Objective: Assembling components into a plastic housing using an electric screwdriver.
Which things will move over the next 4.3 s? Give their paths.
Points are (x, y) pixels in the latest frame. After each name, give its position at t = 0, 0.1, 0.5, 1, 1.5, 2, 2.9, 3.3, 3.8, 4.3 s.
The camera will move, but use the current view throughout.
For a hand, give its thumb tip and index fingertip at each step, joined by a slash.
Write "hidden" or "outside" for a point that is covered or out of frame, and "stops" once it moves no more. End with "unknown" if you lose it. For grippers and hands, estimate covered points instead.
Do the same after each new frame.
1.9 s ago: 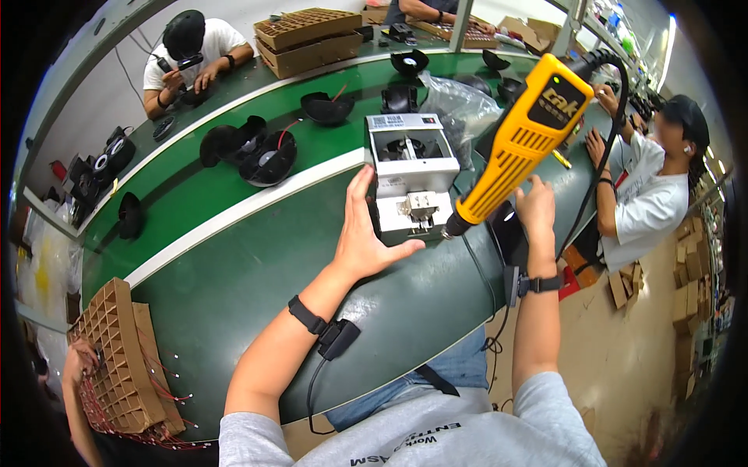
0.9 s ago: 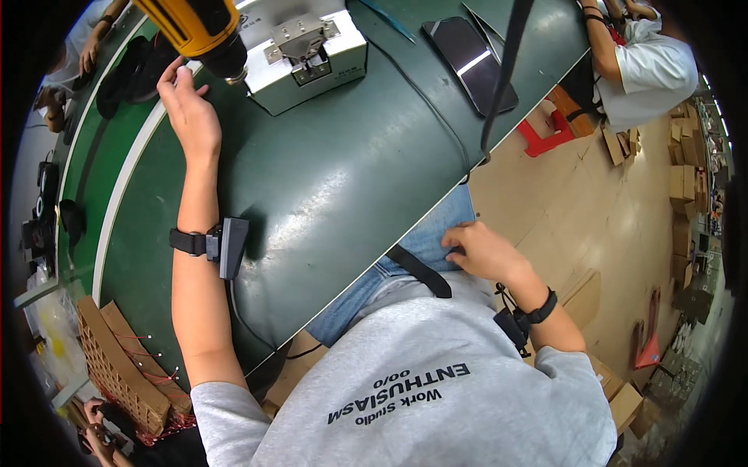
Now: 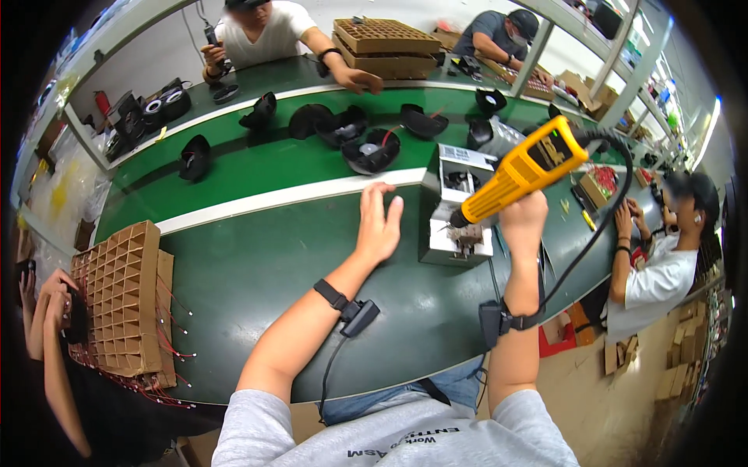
yellow electric screwdriver: (522, 172) (522, 172) (559, 203) (551, 242) (553, 250) (515, 173) stops
black plastic housing with speaker: (194, 158) (194, 158) (194, 158) (194, 158) (228, 154) (397, 274) (452, 304) (446, 302) stops
left hand: (399, 201)/(392, 190) (406, 203)/(399, 193) (407, 204)/(400, 193) (256, 153)/(221, 152) (237, 172)/(209, 157) (372, 307)/(381, 251) (428, 344)/(444, 283) (431, 345)/(441, 283) (431, 343)/(442, 281) (427, 340)/(442, 308)
right hand: (514, 185)/(511, 177) (540, 184)/(521, 165) (530, 228)/(518, 191) (519, 267)/(512, 237) (510, 266)/(508, 237) (457, 293)/(471, 277) (437, 316)/(458, 299) (440, 319)/(452, 297) stops

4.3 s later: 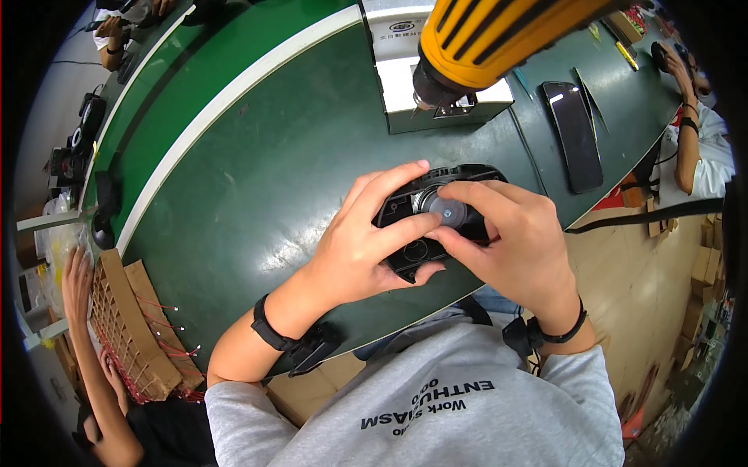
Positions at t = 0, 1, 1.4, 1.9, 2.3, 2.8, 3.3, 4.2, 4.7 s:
yellow electric screwdriver: (503, 29) hidden outside (679, 243) (656, 182) (630, 197) (594, 214) hidden (636, 1)
black plastic housing with speaker: (437, 218) (441, 212) (440, 208) (443, 206) (445, 203) (441, 203) (443, 203) (435, 201) (431, 203)
left hand: (431, 261)/(440, 216) (434, 248)/(447, 224) (439, 244)/(448, 223) (445, 251)/(453, 225) (447, 254)/(454, 228) (445, 259)/(452, 222) (444, 263)/(450, 226) (432, 232)/(443, 213) (427, 237)/(436, 216)

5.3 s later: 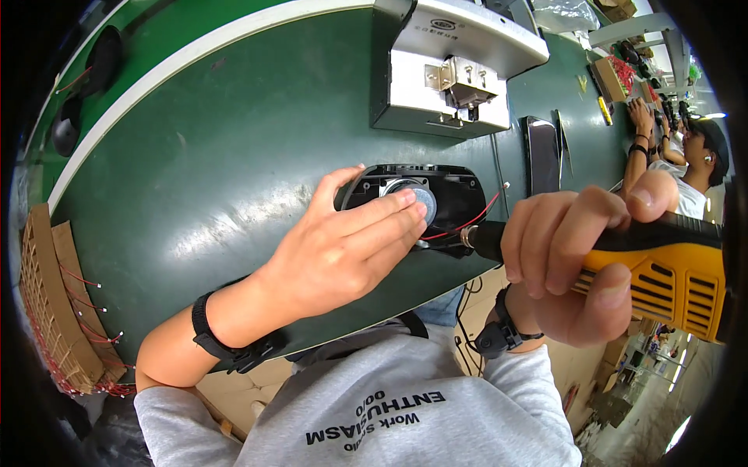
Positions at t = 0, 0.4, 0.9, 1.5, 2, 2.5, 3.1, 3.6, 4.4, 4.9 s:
yellow electric screwdriver: (631, 269) (618, 263) (613, 289) (627, 236) (544, 111) (517, 112) (469, 77) (567, 15) stops
black plastic housing with speaker: (415, 207) (415, 208) (416, 211) (413, 200) (235, 5) outside outside outside outside hidden
black plastic housing with speaker: (102, 58) (102, 58) (102, 58) (102, 58) (102, 58) (102, 58) hidden (409, 233) (419, 237) (419, 241)
left hand: (392, 253)/(415, 224) (389, 257)/(414, 228) (390, 257)/(412, 232) (390, 253)/(414, 216) (245, 49)/(232, 12) outside/(120, 15) (159, 69)/(119, 44) (364, 271)/(408, 189) (409, 300)/(423, 208) (406, 306)/(427, 226)
right hand: (618, 293)/(640, 177) (605, 283)/(628, 177) (579, 307)/(617, 209) (584, 271)/(603, 174) (490, 139)/(511, 65) (466, 146)/(486, 75) (442, 148)/(483, 87) (429, 236)/(455, 181) (419, 251)/(445, 223) (420, 251)/(442, 227)

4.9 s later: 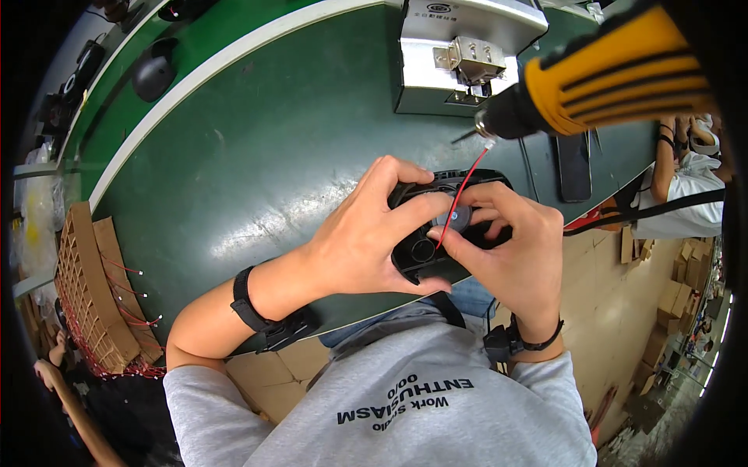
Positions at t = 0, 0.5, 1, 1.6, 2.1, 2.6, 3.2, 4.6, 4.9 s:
yellow electric screwdriver: (608, 79) (608, 79) (576, 33) (639, 250) (630, 263) (634, 256) (673, 199) (584, 69) (584, 69)
black plastic housing with speaker: (450, 222) (456, 212) (456, 212) (450, 209) (451, 206) (451, 205) (454, 207) (450, 219) (449, 217)
left hand: (436, 284)/(450, 200) (427, 253)/(442, 214) (434, 261)/(447, 228) (428, 256)/(439, 226) (428, 248)/(433, 234) (431, 255)/(443, 225) (431, 258)/(443, 224) (421, 257)/(454, 184) (423, 253)/(455, 179)
right hand: (447, 227)/(466, 201) (465, 226)/(473, 188) unknown

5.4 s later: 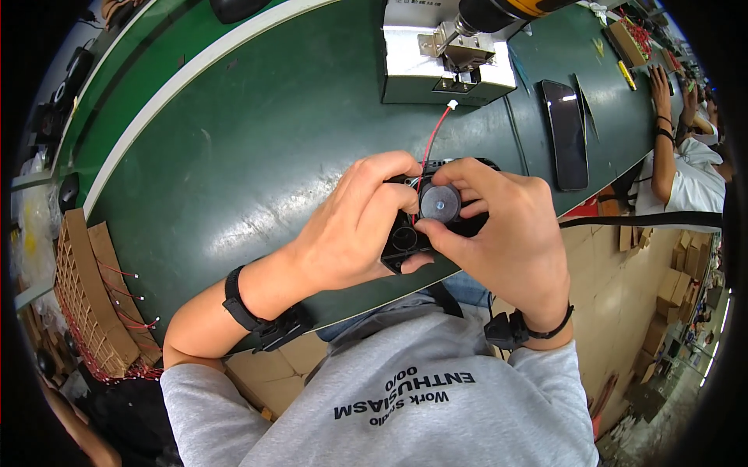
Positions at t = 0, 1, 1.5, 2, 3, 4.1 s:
yellow electric screwdriver: (508, 9) (508, 9) outside (635, 79) stops
left hand: (420, 248)/(419, 197) (421, 254)/(433, 216) (423, 250)/(438, 225) (422, 254)/(441, 215) (420, 247)/(428, 189) (420, 250)/(433, 220)
right hand: (435, 220)/(448, 182) (447, 223)/(458, 185) (651, 109)/(648, 65) (544, 198)/(560, 176) (438, 218)/(443, 177) (553, 166)/(568, 108)

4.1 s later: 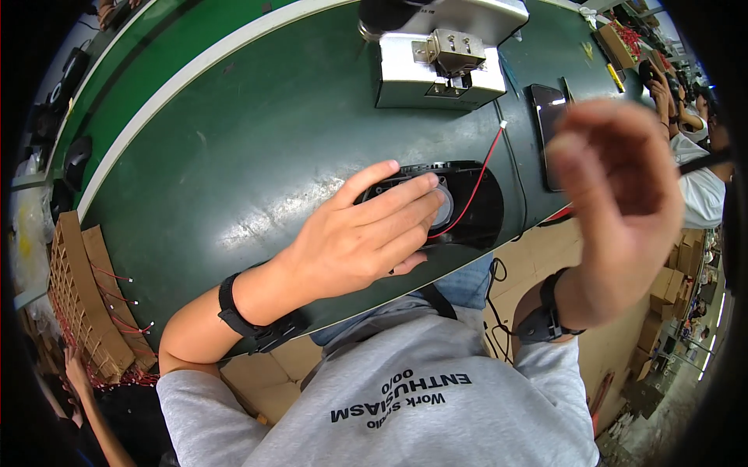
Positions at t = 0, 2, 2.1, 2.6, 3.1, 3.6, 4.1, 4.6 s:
yellow electric screwdriver: (397, 12) (361, 144) (360, 146) (318, 126) (510, 138) hidden (707, 145) (600, 181)
black plastic housing with speaker: (435, 205) (450, 204) (449, 205) (447, 204) (439, 200) (429, 190) (433, 192) (427, 193)
left hand: (413, 250)/(425, 220) (428, 252)/(438, 231) (428, 252)/(439, 231) (427, 258)/(437, 228) (424, 255)/(435, 225) (415, 228)/(424, 209) (410, 232)/(431, 206) (415, 227)/(418, 217)
right hand: (541, 163)/(554, 107) (658, 257)/(592, 94) (655, 251)/(586, 92) (607, 247)/(543, 85) (508, 181)/(503, 104) unknown

